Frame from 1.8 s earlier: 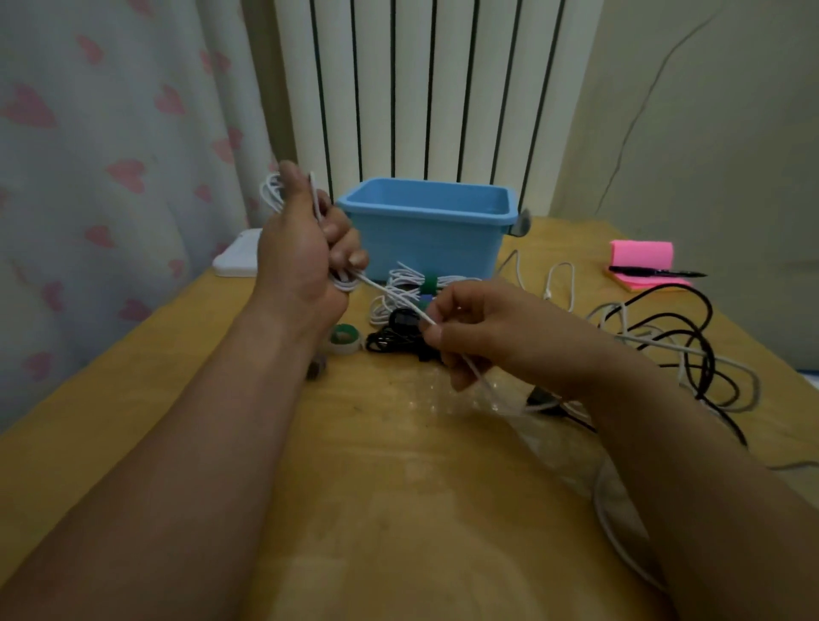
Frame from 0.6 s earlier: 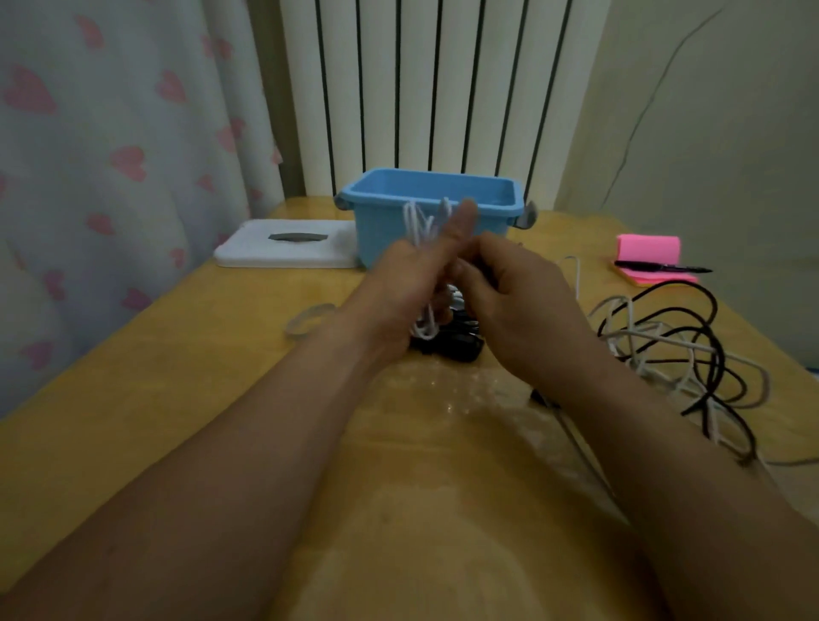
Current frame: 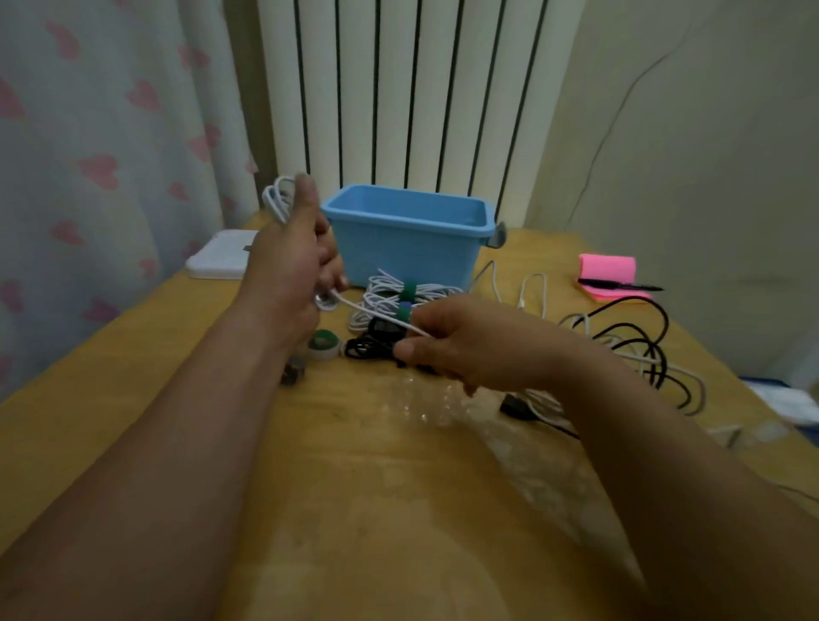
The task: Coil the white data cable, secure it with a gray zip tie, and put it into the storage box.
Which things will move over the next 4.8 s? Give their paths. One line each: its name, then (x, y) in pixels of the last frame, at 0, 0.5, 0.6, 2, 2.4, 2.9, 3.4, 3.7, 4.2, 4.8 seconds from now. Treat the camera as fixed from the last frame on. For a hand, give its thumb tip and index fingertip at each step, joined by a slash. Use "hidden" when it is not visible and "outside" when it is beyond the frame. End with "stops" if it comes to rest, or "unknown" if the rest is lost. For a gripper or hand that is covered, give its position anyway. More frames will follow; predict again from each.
white data cable: (297, 237) (426, 296) (432, 303) (308, 226) (425, 285) (370, 261) (372, 253) (382, 246) (316, 223) (443, 286)
left hand: (309, 178)/(327, 229) (478, 322)/(466, 308) (478, 335)/(471, 320) (353, 206)/(340, 233) (481, 303)/(456, 312) (402, 245)/(404, 258) (412, 224)/(400, 260) (426, 228)/(422, 258) (358, 198)/(358, 227) (472, 317)/(477, 297)
right hand: (398, 347)/(420, 363) (443, 303)/(445, 316) (445, 298)/(446, 316) (463, 300)/(460, 311) (466, 265)/(465, 268) (467, 278)/(470, 221) (459, 262)/(465, 232) (464, 261)/(456, 269) (415, 305)/(403, 307) (455, 268)/(443, 279)

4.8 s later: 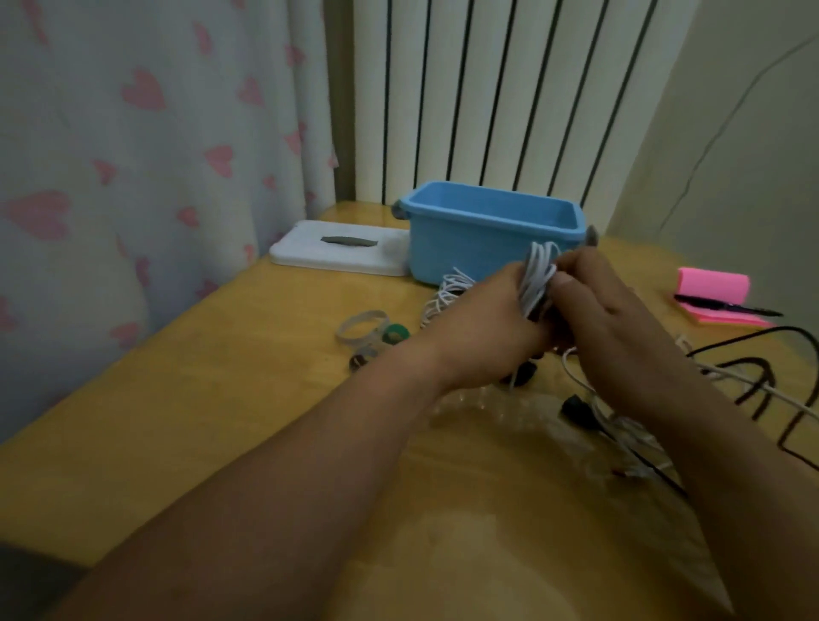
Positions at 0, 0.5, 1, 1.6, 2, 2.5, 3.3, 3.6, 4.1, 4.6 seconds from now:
white data cable: (535, 288) (563, 275) (602, 271) (286, 185) (265, 186) (408, 175) (507, 234) (484, 238) (534, 257) (538, 258)
gray tie strap: (362, 327) (362, 327) (362, 327) (362, 327) (389, 289) (433, 228) (561, 224) (628, 264) (512, 268) (534, 267)
left hand: (564, 325)/(572, 303) (560, 342)/(569, 343) (577, 333)/(571, 316) (307, 163)/(322, 190) (290, 166)/(308, 192) (425, 165)/(443, 202) (545, 233)/(546, 243) (505, 238)/(508, 261) (535, 304)/(548, 309) (522, 248)/(553, 280)
right hand: (552, 269)/(535, 281) (522, 277)/(523, 246) (561, 258)/(559, 248) (412, 279)/(409, 285) (338, 339)/(357, 339) (446, 228)/(444, 231) (551, 241)/(522, 237) (640, 230)/(613, 227) (515, 275)/(509, 301) (534, 268)/(529, 298)

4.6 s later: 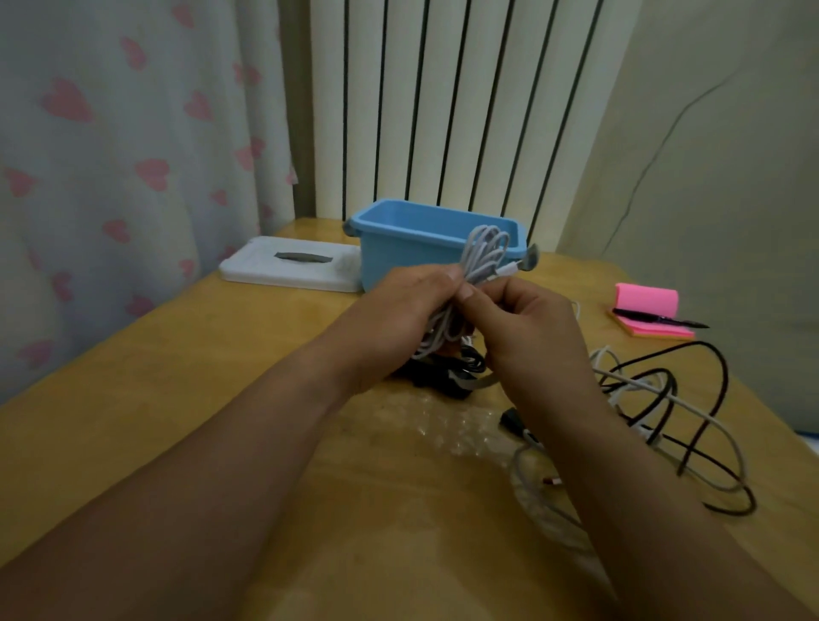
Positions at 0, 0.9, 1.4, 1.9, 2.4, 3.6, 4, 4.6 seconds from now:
white data cable: (468, 275) (457, 267) (454, 278) (457, 279) (483, 258) (461, 268) (453, 270) (452, 279)
gray tie strap: (462, 284) (454, 270) (452, 278) (454, 278) (466, 269) (461, 270) (450, 271) (446, 283)
left hand: (453, 266)/(484, 296) (441, 249)/(464, 292) (445, 248)/(482, 246) (456, 247)/(498, 281) (455, 253)/(459, 282) (438, 249)/(466, 281) (451, 267)/(467, 291) (440, 244)/(457, 275)
right hand: (464, 285)/(461, 314) (469, 280)/(465, 305) (468, 294)/(445, 283) (462, 288)/(448, 282) (477, 280)/(472, 262) (470, 295)/(464, 288) (471, 290)/(476, 299) (464, 290)/(460, 287)

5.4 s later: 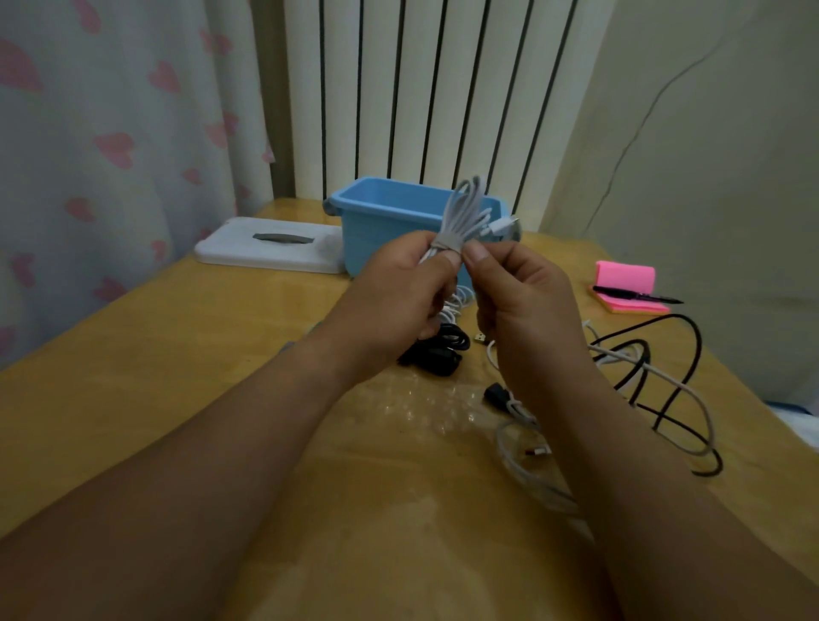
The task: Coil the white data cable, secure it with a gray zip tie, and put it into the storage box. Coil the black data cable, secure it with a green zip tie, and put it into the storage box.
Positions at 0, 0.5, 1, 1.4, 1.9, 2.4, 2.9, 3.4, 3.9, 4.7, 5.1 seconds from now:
white data cable: (449, 241) (455, 242) (464, 236) (452, 241) (475, 248) (459, 241) (464, 243) (460, 253) (368, 368) (389, 362) (389, 362)
gray tie strap: (448, 242) (456, 236) (455, 243) (449, 242) (464, 248) (456, 241) (463, 238) (470, 257) hidden hidden hidden
black data cable: (644, 369) (644, 369) (644, 369) (644, 369) (644, 369) (644, 369) (644, 369) (644, 369) (644, 369) (658, 362) (623, 401)
tangled white cables: (601, 371) (601, 371) (601, 371) (601, 371) (601, 371) (601, 371) (601, 371) (601, 371) (601, 371) (581, 404) (619, 387)
left hand: (446, 252)/(461, 265) (447, 230)/(474, 265) (441, 231)/(456, 268) (438, 235)/(451, 278) (478, 300)/(470, 273) (453, 265)/(457, 289) (455, 252)/(477, 305) (330, 193)/(353, 209) (333, 199)/(359, 216) (524, 421)/(547, 384) (565, 343)/(545, 370)
right hand: (476, 254)/(459, 263) (473, 250)/(463, 270) (471, 256)/(458, 257) (465, 252)/(453, 271) (476, 248)/(468, 270) (468, 246)/(461, 286) (477, 242)/(450, 250) (476, 253)/(456, 271) (389, 369)/(393, 350) (602, 435)/(586, 418) (667, 369)/(654, 378)

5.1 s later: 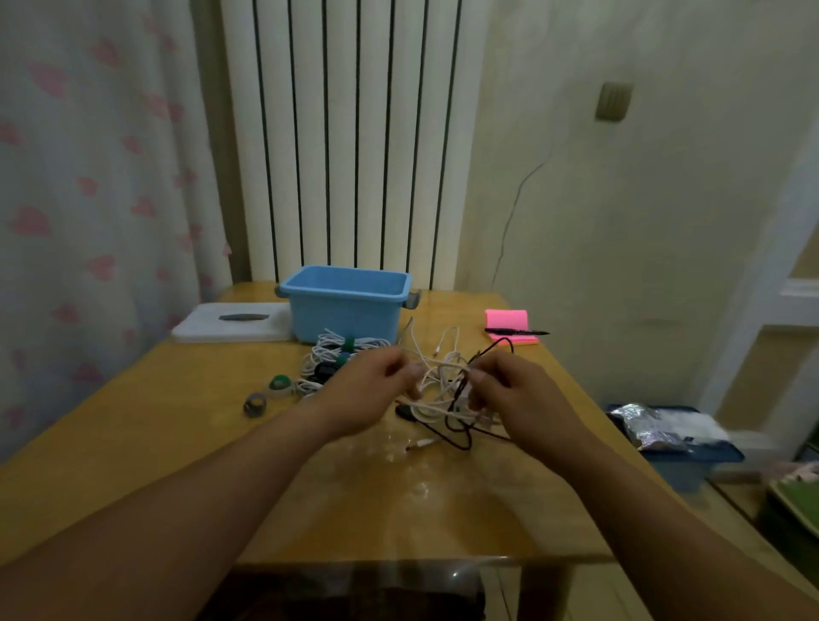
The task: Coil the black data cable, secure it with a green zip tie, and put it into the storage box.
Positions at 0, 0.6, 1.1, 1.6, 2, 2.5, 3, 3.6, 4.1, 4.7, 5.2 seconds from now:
black data cable: (463, 397) (461, 402) (474, 407) (508, 391) (502, 396) (513, 397) (585, 268) (497, 359) (364, 302) (286, 305) (348, 334)
tangled white cables: (442, 384) (438, 380) (451, 412) (449, 402) (456, 395) (463, 385) (434, 398) stops
left hand: (421, 366)/(415, 384) (378, 363)/(404, 386) (435, 423)/(441, 400) (407, 372)/(418, 363) (433, 357)/(450, 332) (442, 362)/(446, 342) (452, 321)/(449, 292) (428, 269)/(439, 283) (357, 286)/(383, 293) (286, 297)/(293, 318) (359, 338)/(363, 350)
right hand: (473, 372)/(468, 379) (489, 342)/(475, 356) (464, 348)/(467, 355) (510, 327)/(498, 362) (499, 308)/(498, 322) (488, 328)/(486, 330) (568, 86)/(561, 95) (439, 243)/(441, 252) (374, 320)/(373, 336) (339, 346)/(354, 350) (348, 326)/(354, 337)

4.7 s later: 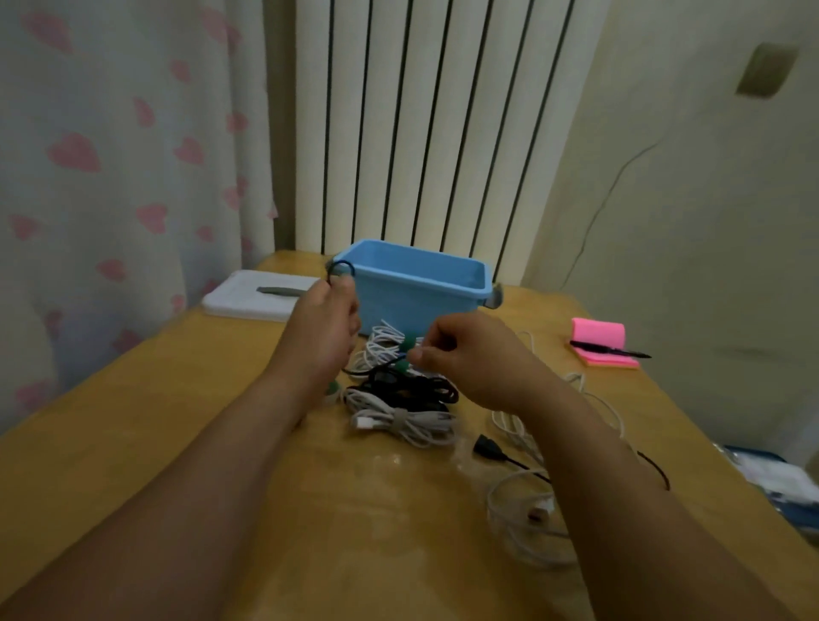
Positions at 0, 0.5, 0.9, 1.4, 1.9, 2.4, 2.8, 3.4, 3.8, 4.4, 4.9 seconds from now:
black data cable: (346, 288) (424, 339) (392, 300) (348, 311) (398, 313) (416, 320) (376, 305) (335, 310) (434, 325) (359, 290) (406, 311)
left hand: (348, 278)/(355, 307) (442, 347)/(442, 363) (399, 294)/(407, 327) (329, 268)/(356, 294) (431, 315)/(412, 314) (424, 320)/(425, 351) (411, 285)/(411, 322) (328, 244)/(354, 295) (444, 322)/(448, 349) (369, 269)/(369, 320) (416, 308)/(440, 318)
right hand: (409, 352)/(428, 360) (430, 330)/(435, 345) (427, 321)/(424, 341) (387, 357)/(400, 378) (444, 342)/(452, 344) (447, 319)/(448, 331) (405, 341)/(405, 352) (389, 362)/(403, 385) (453, 336)/(449, 326) (458, 323)/(452, 339) (410, 339)/(412, 347)

